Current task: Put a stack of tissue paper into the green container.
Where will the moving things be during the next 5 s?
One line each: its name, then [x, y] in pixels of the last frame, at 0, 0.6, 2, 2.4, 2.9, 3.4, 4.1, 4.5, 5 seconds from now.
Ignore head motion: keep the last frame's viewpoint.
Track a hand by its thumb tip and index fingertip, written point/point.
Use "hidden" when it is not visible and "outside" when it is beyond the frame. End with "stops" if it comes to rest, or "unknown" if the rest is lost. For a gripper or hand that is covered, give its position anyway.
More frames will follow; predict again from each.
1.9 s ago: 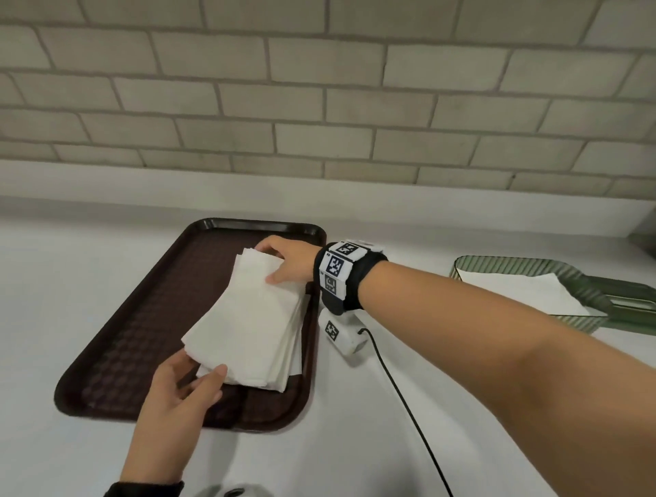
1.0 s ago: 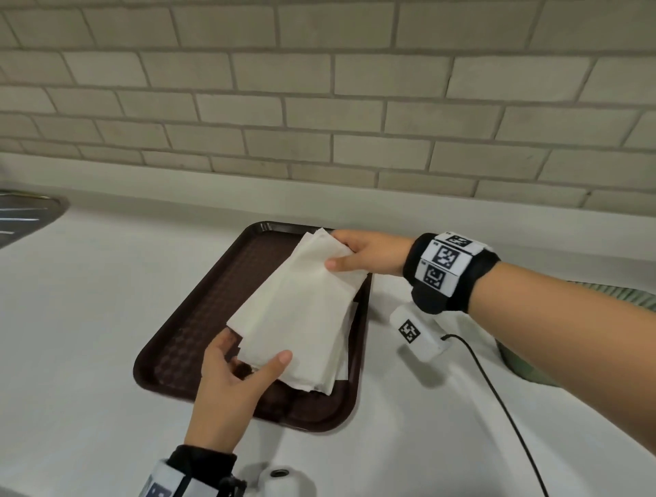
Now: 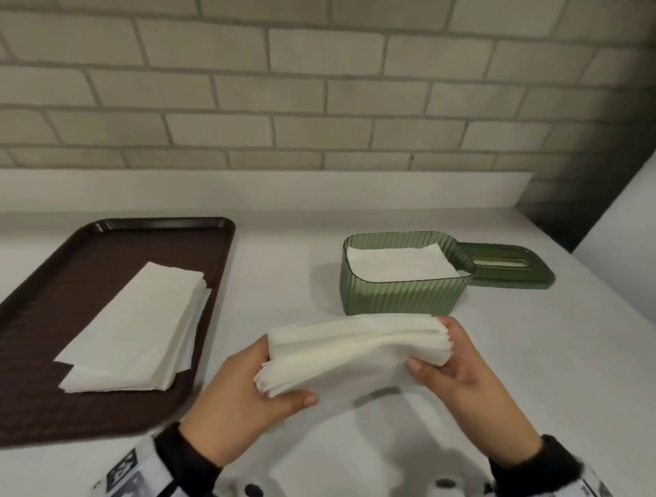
stack of white tissue paper: [354, 350] [430, 371] [425, 362] [435, 347] [443, 330] [432, 336] [441, 324] [442, 340] [414, 333]
left hand: [318, 401]/[314, 343] [392, 399]/[393, 354] [379, 390]/[389, 356] [397, 329]/[373, 310] [424, 351]/[365, 314] [438, 369]/[424, 322] [455, 342]/[444, 308] [469, 356]/[436, 329] [455, 315]/[414, 299]
right hand: [409, 364]/[407, 330] [470, 389]/[469, 324] [471, 393]/[447, 338] [467, 323]/[446, 333] [471, 311]/[458, 284] [441, 340]/[422, 276] [440, 356]/[427, 323] [438, 388]/[413, 343] [423, 386]/[409, 363]

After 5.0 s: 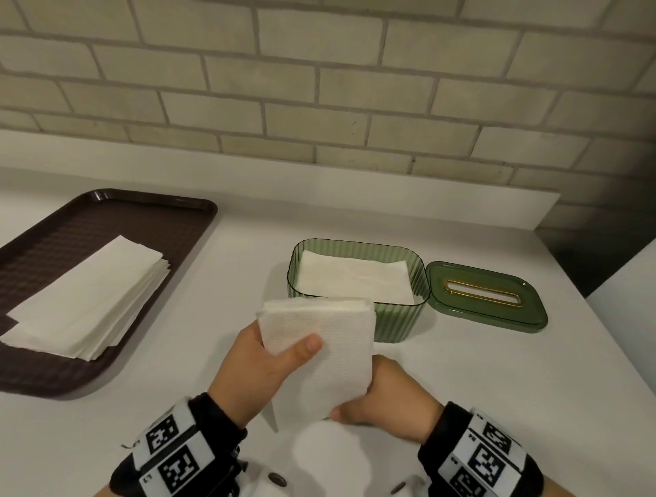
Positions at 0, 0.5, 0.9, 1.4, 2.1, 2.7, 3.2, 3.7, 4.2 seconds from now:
stack of white tissue paper: [320, 359] [321, 348] [329, 364] [314, 331] [332, 368] [350, 322] [365, 266] [359, 274] [356, 277]
left hand: [324, 355]/[323, 322] [334, 365]/[320, 319] [338, 396]/[334, 347] [293, 292]/[312, 280] [291, 404]/[287, 346] [331, 305]/[325, 290] [329, 246]/[304, 213] [332, 270]/[318, 228] [361, 271]/[350, 233]
right hand: [329, 415]/[325, 386] [325, 418]/[315, 383] [329, 399]/[318, 356] [324, 407]/[321, 379] [371, 385]/[375, 355] [380, 339]/[374, 305] [404, 249]/[422, 234] [384, 274]/[409, 231] [368, 268]/[366, 243]

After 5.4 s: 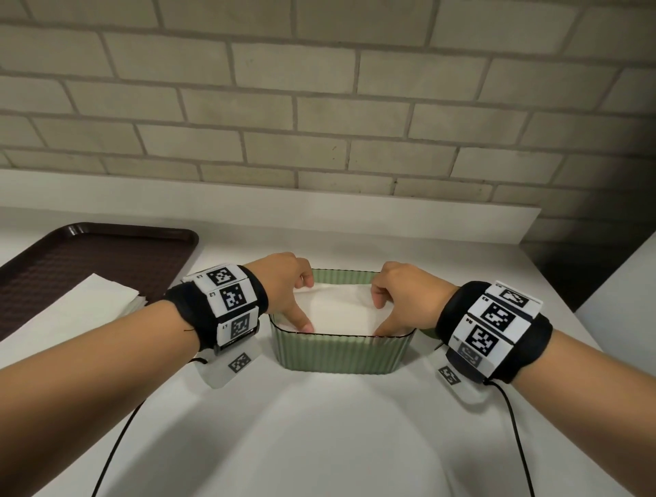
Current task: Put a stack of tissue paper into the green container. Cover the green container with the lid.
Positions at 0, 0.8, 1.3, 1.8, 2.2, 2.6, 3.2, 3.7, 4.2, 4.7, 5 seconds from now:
stack of white tissue paper: [338, 309] [356, 305] [324, 307] stops
green lid with gold slot: hidden [468, 313] [482, 304] [373, 264] [318, 296] [313, 303] [331, 302] [338, 303] [333, 332] [316, 376] [310, 387]
green ribbed container: [340, 328] [340, 328] [340, 328] [340, 328] [340, 328] [340, 328] [340, 328] [337, 337] [333, 368] [317, 412] [307, 428]
left hand: [314, 332]/[312, 287] [331, 315]/[326, 282] [311, 299]/[301, 260] [290, 320]/[289, 269] [266, 343]/[265, 258] [305, 345]/[293, 243] [345, 319]/[325, 267] [322, 296]/[284, 262] [309, 335]/[269, 285] [291, 382]/[252, 310] [286, 388]/[245, 313]
right hand: [374, 333]/[378, 305] [460, 348]/[462, 319] [475, 340]/[467, 305] [384, 310]/[370, 267] [326, 338]/[317, 295] [315, 344]/[316, 295] [344, 320]/[360, 270] [356, 305]/[403, 279] [366, 348]/[393, 306] [351, 372]/[344, 373] [346, 377]/[295, 368]

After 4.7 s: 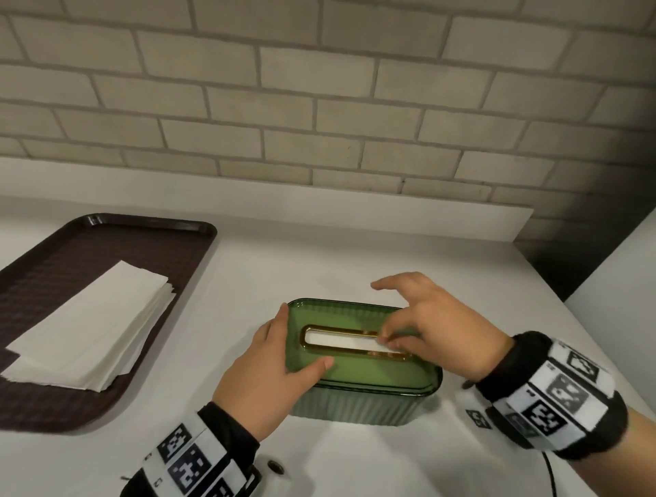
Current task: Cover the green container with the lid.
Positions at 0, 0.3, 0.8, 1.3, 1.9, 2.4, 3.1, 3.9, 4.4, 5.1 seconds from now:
stack of white tissue paper: [348, 342] [348, 342] [348, 342] [348, 342] [350, 345] [351, 348] [341, 345] [347, 351] [336, 348] [338, 352]
left hand: [332, 352]/[290, 291] [329, 356]/[285, 293] [331, 357]/[283, 296] [331, 363]/[304, 304] [325, 366]/[321, 361] [317, 370]/[328, 358] [320, 335]/[318, 349] [324, 347]/[319, 355] [333, 335]/[327, 335] [349, 340]/[353, 336]
right hand: [382, 345]/[375, 346] [374, 351]/[329, 343] [364, 349]/[348, 355] [351, 344]/[351, 343] [361, 338]/[358, 343] [353, 353]/[340, 334] [357, 348]/[363, 348] [347, 349]/[334, 341] [347, 361]/[354, 360] [366, 378]/[350, 365]

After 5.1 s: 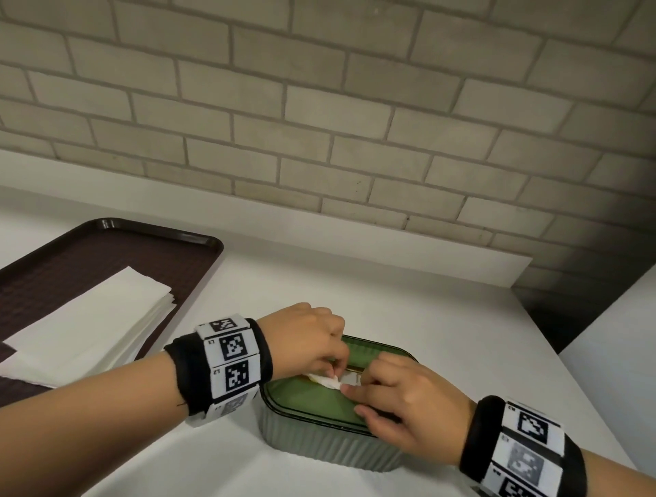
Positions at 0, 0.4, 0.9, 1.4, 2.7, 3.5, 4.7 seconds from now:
stack of white tissue paper: [330, 381] [356, 381] [342, 384] [337, 377] [344, 379] [344, 368] [348, 366]
left hand: [343, 370]/[347, 367] [314, 389]/[329, 397] [328, 401]/[330, 400] [336, 369]/[344, 369] [330, 407]/[338, 362] [319, 369]/[308, 367] [305, 350]/[318, 341]
right hand: [356, 411]/[341, 397] [365, 364]/[335, 352] [338, 380]/[331, 371] [352, 378]/[351, 371] [381, 383]/[385, 382] [384, 378]/[382, 373] [403, 376]/[404, 366]

